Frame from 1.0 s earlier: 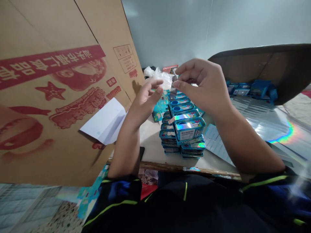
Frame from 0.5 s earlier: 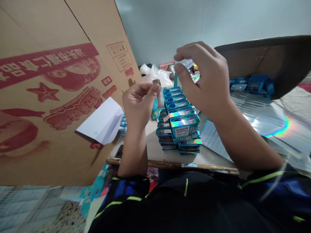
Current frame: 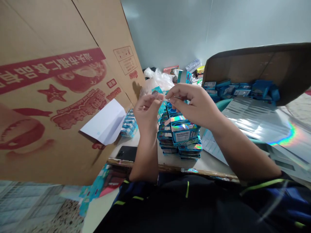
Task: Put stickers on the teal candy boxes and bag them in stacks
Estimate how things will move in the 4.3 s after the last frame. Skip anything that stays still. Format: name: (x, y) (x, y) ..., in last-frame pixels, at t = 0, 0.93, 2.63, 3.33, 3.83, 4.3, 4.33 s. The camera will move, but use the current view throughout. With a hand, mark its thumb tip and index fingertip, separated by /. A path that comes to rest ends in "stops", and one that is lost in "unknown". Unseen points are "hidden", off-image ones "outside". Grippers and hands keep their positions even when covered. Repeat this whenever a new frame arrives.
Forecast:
holographic sticker sheet: (212, 146) (212, 146) (232, 145) (242, 158) (244, 163) (247, 166) (248, 165)
holographic sticker strip: (164, 98) (170, 106) hidden hidden hidden hidden hidden
left hand: (162, 94)/(156, 99) (168, 105)/(166, 101) (177, 169)/(182, 159) (238, 160)/(249, 160) (237, 159)/(248, 154) (240, 161)/(245, 163) (240, 162)/(244, 163)
right hand: (172, 101)/(166, 101) (179, 105)/(173, 104) (262, 148)/(271, 144) (265, 183)/(250, 177) (259, 191)/(245, 184) (260, 188)/(250, 182) (260, 188)/(251, 182)

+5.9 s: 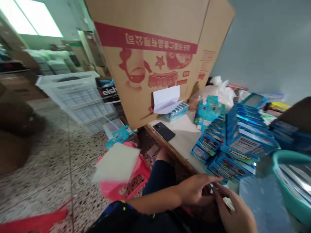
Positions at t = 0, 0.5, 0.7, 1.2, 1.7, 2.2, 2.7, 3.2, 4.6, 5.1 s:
holographic sticker strip: (213, 188) (206, 181) (229, 178) (265, 101) (247, 101) (240, 74) (267, 84) (262, 89) (239, 105) hidden
left hand: (218, 206)/(223, 180) (209, 178)/(200, 176) (223, 182)/(218, 167) (254, 100)/(253, 94) (235, 95)/(238, 93) (245, 74)/(240, 74) (273, 85)/(258, 87) (258, 78)/(245, 82) (234, 104)/(224, 103) (234, 105)/(228, 104)
right hand: (216, 193)/(215, 189) (219, 175)/(216, 172) (242, 183)/(243, 188) (303, 88)/(287, 97) (264, 99)/(270, 90) (294, 85)/(286, 72) outside (266, 93)/(267, 84) (246, 110)/(246, 103) (282, 129)/(271, 117)

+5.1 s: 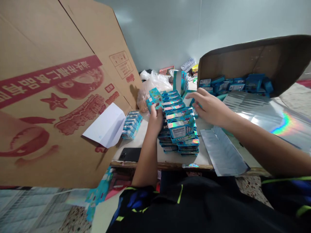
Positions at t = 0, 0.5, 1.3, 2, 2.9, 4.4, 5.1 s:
holographic sticker sheet: (223, 151) (220, 145) (220, 153) (219, 150) (218, 152) stops
left hand: (161, 105)/(159, 104) (221, 185)/(221, 182) (232, 154)/(237, 152) (236, 158)/(238, 150) (236, 158)/(236, 155) (232, 156)/(235, 154) (231, 159)/(233, 160)
right hand: (194, 106)/(185, 102) (225, 153)/(225, 141) (237, 169)/(239, 161) (238, 165)/(239, 160) (238, 165)/(238, 160) (234, 157)/(232, 155) (237, 157)/(232, 156)

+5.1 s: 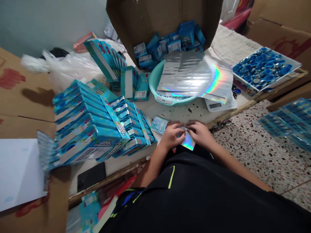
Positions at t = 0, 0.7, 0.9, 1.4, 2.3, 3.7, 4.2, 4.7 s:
holographic sticker sheet: (173, 133) (171, 132) (174, 134) (175, 139) stops
holographic sticker strip: hidden (186, 145) (167, 160) (9, 121) (5, 105) (59, 114) (9, 95) (49, 107)
left hand: (183, 134)/(185, 134) (184, 147)/(185, 150) (167, 165)/(168, 173) outside outside (36, 118)/(41, 126) outside (35, 111)/(33, 120)
right hand: (188, 130)/(184, 130) (188, 128)/(185, 130) (188, 128)/(186, 129) (23, 126)/(7, 107) (10, 99)/(16, 102) (68, 101)/(63, 104) (16, 94)/(38, 105) (60, 102)/(45, 98)

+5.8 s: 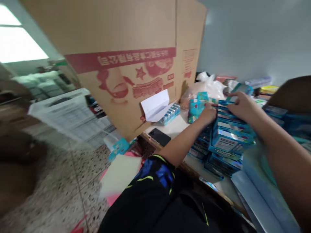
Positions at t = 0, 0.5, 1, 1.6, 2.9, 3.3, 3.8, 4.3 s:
holographic sticker sheet: (255, 201) (255, 201) (255, 201) (248, 185) (249, 185) (250, 187) (249, 187) (248, 185)
holographic sticker strip: hidden hidden hidden hidden hidden hidden (288, 226) (278, 219)

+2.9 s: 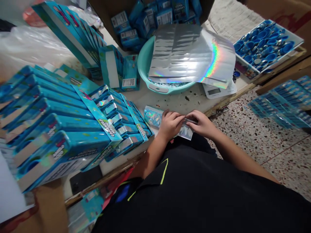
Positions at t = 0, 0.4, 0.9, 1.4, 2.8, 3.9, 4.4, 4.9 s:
holographic sticker sheet: (168, 123) (169, 124) (169, 123) (168, 123) (162, 143) stops
holographic sticker strip: hidden hidden (190, 121) (187, 123) outside outside outside (8, 101)
left hand: (183, 120)/(185, 118) (184, 121)/(186, 118) (184, 124)/(187, 119) (183, 131)/(185, 128) outside outside outside/(5, 112) (3, 109)/(27, 114)
right hand: (187, 123)/(186, 120) (187, 124)/(189, 115) (187, 124)/(189, 119) (188, 124)/(187, 121) outside outside outside (24, 93)/(4, 91)

